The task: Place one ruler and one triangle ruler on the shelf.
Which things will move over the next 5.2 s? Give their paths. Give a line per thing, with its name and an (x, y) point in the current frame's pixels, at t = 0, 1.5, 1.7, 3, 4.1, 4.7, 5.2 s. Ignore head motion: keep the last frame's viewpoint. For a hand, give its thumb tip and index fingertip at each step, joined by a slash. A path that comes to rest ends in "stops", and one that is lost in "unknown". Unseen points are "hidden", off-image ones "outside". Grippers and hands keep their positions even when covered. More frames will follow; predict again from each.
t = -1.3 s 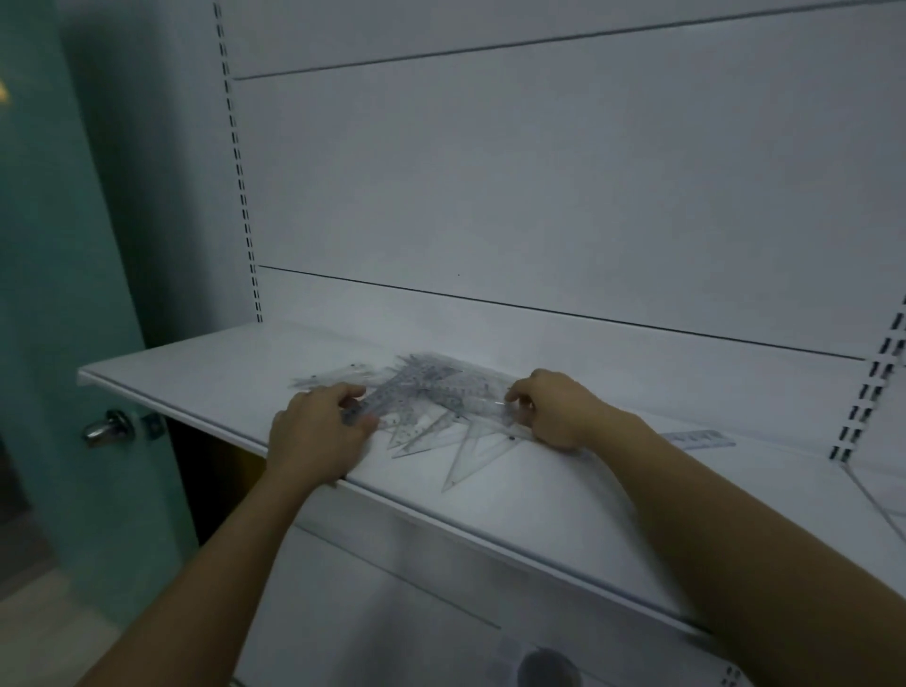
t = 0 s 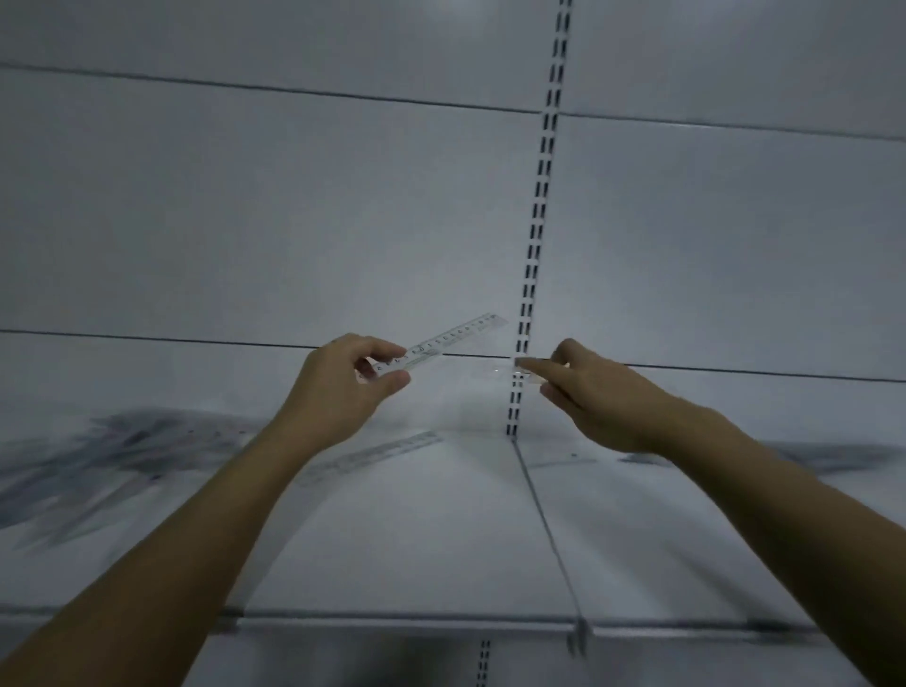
clear straight ruler: (436, 344) (868, 454) (866, 457) hidden hidden hidden hidden
clear triangle ruler: (507, 374) (677, 456) (677, 456) hidden hidden hidden hidden
clear straight ruler: (375, 455) (375, 455) (375, 455) (375, 455) (309, 461) (285, 441) (367, 411)
clear triangle ruler: hidden hidden hidden hidden (210, 492) (190, 475) (281, 435)
left hand: (407, 375)/(407, 354) (852, 457)/(844, 460) (856, 456)/(834, 443) (201, 482)/(164, 450) (206, 514)/(174, 492) (149, 469)/(168, 447) (262, 432)/(257, 399)
right hand: (541, 380)/(519, 349) (902, 418)/(869, 404) (888, 417)/(867, 399) (336, 479)/(323, 444) (355, 466)/(365, 443) (339, 432)/(333, 438) (397, 416)/(393, 383)

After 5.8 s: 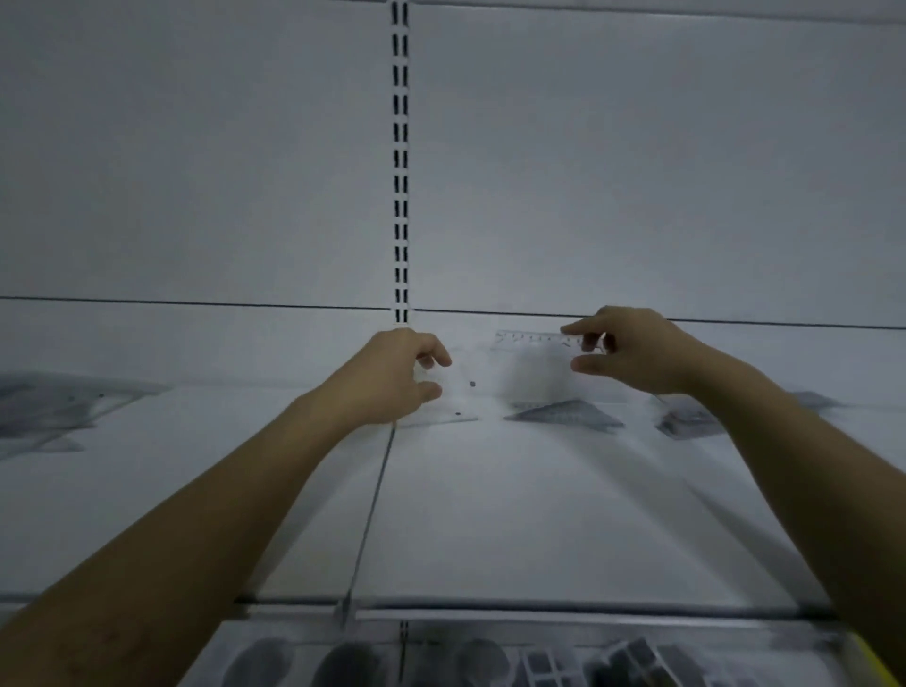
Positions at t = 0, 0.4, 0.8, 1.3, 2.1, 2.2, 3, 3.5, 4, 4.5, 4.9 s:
clear straight ruler: (546, 343) (638, 354) (688, 375) (703, 403) hidden hidden hidden hidden hidden hidden hidden
clear triangle ruler: (456, 375) (573, 396) (590, 410) (583, 413) (569, 413) (569, 413) hidden hidden hidden hidden hidden
clear straight ruler: hidden hidden hidden hidden hidden hidden hidden outside outside outside (137, 360)
clear triangle ruler: hidden hidden hidden hidden hidden hidden hidden outside (2, 416) (68, 350) (366, 359)
left hand: (443, 386)/(448, 361) (564, 402)/(562, 384) (588, 412)/(584, 402) (590, 425)/(577, 406) (499, 387)/(483, 339) (423, 388)/(407, 340) outside outside outside outside (231, 368)/(234, 357)
right hand: (568, 357)/(557, 327) (677, 362)/(662, 343) (737, 384)/(715, 367) (738, 403)/(713, 395) (536, 369)/(521, 315) (456, 372)/(444, 312) outside outside/(16, 407) (29, 412)/(26, 386) (114, 355)/(96, 334) (403, 377)/(397, 361)

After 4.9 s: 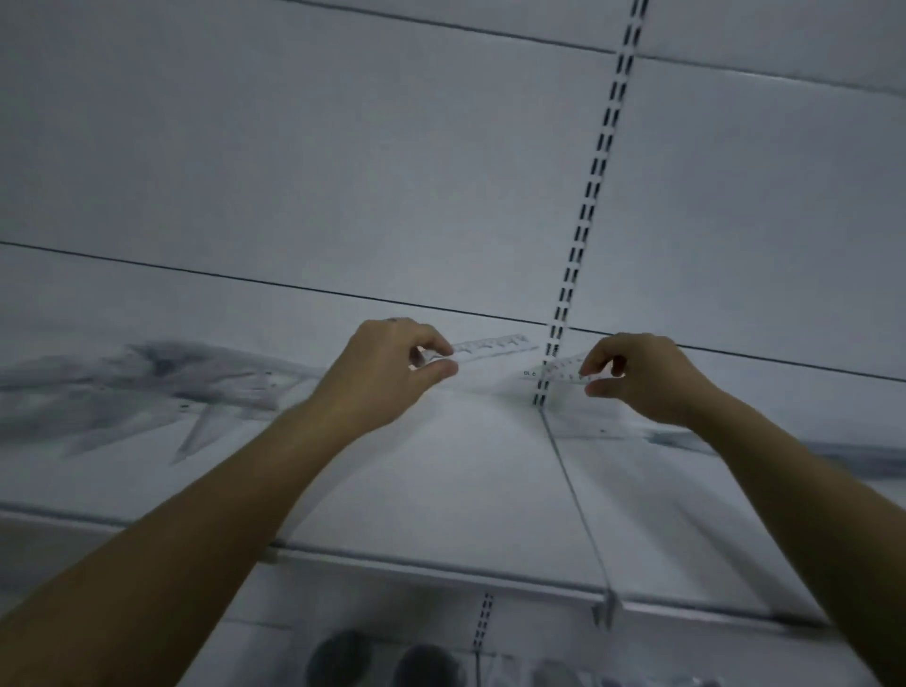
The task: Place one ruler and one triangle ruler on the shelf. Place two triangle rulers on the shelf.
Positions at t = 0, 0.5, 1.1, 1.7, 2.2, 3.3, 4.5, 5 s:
clear straight ruler: (478, 350) (665, 387) (803, 411) (896, 460) hidden hidden hidden hidden
clear triangle ruler: (566, 371) (715, 428) (804, 449) (804, 449) (804, 449) hidden hidden hidden
clear straight ruler: hidden hidden hidden hidden hidden hidden (181, 356) (510, 354)
clear triangle ruler: (207, 429) (207, 429) (207, 429) (207, 429) (207, 429) (207, 429) (292, 373) (602, 394)
left hand: (454, 365)/(450, 354) (640, 396)/(634, 376) (782, 415)/(773, 398) (883, 451)/(869, 451) (817, 419)/(785, 376) (190, 418)/(154, 367) (149, 397)/(149, 350) (471, 381)/(483, 348)
right hand: (583, 391)/(584, 376) (730, 442)/(722, 430) (884, 386)/(883, 387) outside/(894, 394) (836, 422)/(828, 369) (268, 428)/(286, 372) (340, 345)/(333, 334) (633, 381)/(634, 372)

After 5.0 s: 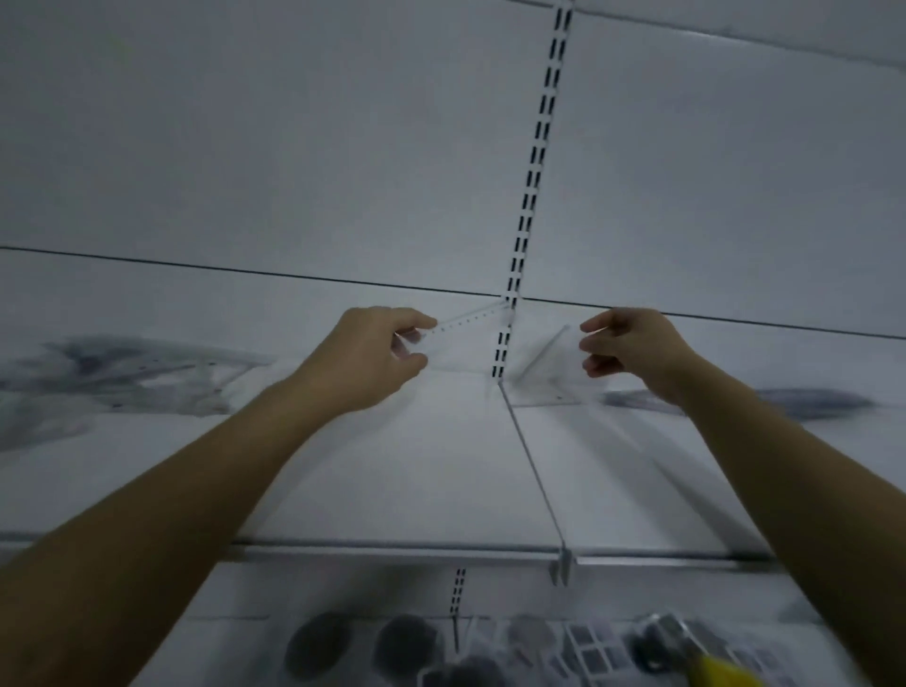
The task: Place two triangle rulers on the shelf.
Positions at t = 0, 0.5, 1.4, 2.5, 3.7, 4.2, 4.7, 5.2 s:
clear straight ruler: (462, 327) (617, 342) (817, 392) hidden hidden hidden hidden hidden
clear triangle ruler: (555, 361) (670, 384) (680, 399) (680, 399) hidden hidden hidden hidden
clear triangle ruler: hidden hidden hidden hidden (18, 416) (8, 415) (5, 416) (185, 361)
clear triangle ruler: hidden hidden hidden hidden hidden (148, 399) (200, 389) (310, 337)
left hand: (424, 358)/(434, 323) (582, 358)/(589, 344) (812, 392)/(803, 383) (598, 362)/(563, 317) (38, 410)/(10, 390) (41, 412)/outside (12, 390)/outside (175, 354)/(177, 359)
right hand: (584, 347)/(585, 338) (690, 378)/(691, 379) (856, 355)/(834, 349) (633, 365)/(614, 306) (148, 402)/(174, 388) (141, 414)/(165, 382) (183, 378)/(168, 369) (311, 320)/(320, 324)

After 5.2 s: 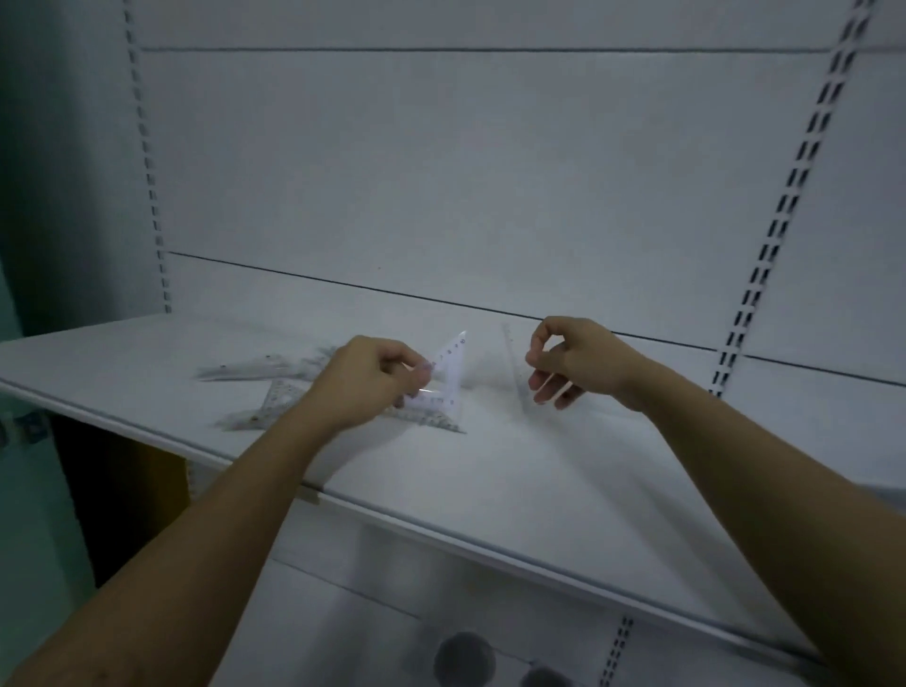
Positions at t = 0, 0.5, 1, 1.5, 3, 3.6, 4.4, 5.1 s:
clear triangle ruler: (442, 380) (695, 413) (808, 473) (811, 476) (782, 469) stops
clear triangle ruler: (527, 371) (843, 444) outside outside hidden hidden hidden outside
clear triangle ruler: hidden hidden hidden hidden hidden (299, 408) (382, 368) (706, 379)
clear triangle ruler: hidden hidden hidden hidden (420, 406) (384, 398) (493, 394) (820, 428)
left hand: (429, 372)/(428, 377) (670, 402)/(665, 405) (787, 456)/(781, 459) (780, 478)/(779, 477) (372, 407)/(355, 377) (301, 401)/(282, 392) (375, 362)/(371, 371) (696, 378)/(705, 386)
right hand: (531, 356)/(537, 361) (832, 418)/(806, 413) outside outside (444, 416)/(437, 377) (362, 413)/(374, 379) (485, 378)/(482, 369) (828, 416)/(822, 415)

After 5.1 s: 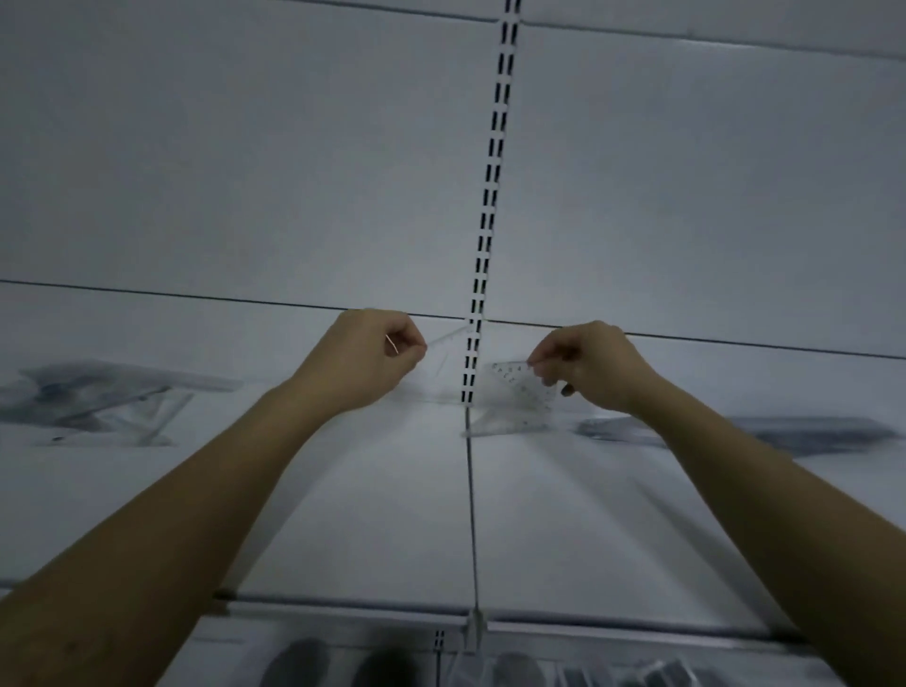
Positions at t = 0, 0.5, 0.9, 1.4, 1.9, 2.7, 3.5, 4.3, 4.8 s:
clear triangle ruler: (439, 348) (473, 341) (516, 423) (500, 423) (499, 419) (499, 419) (499, 419) (499, 419) hidden
clear triangle ruler: (524, 381) (504, 428) (531, 426) (511, 427) (509, 420) (509, 420) (509, 420) (509, 420) hidden
clear triangle ruler: hidden hidden hidden hidden hidden outside outside outside (249, 383)
clear triangle ruler: hidden hidden hidden hidden hidden (73, 437) (90, 441) (195, 442) (377, 389)
left hand: (418, 350)/(423, 357) (459, 340)/(461, 343) (520, 411)/(516, 409) (501, 426)/(495, 391) (488, 409)/(476, 374) outside outside outside (230, 393)/(241, 390)
right hand: (539, 368)/(532, 368) (501, 405)/(494, 396) (579, 349)/(568, 355) (523, 441)/(515, 401) (498, 406)/(495, 366) (77, 444)/(105, 397) (106, 448)/(128, 431) (166, 450)/(178, 426) (373, 338)/(368, 343)

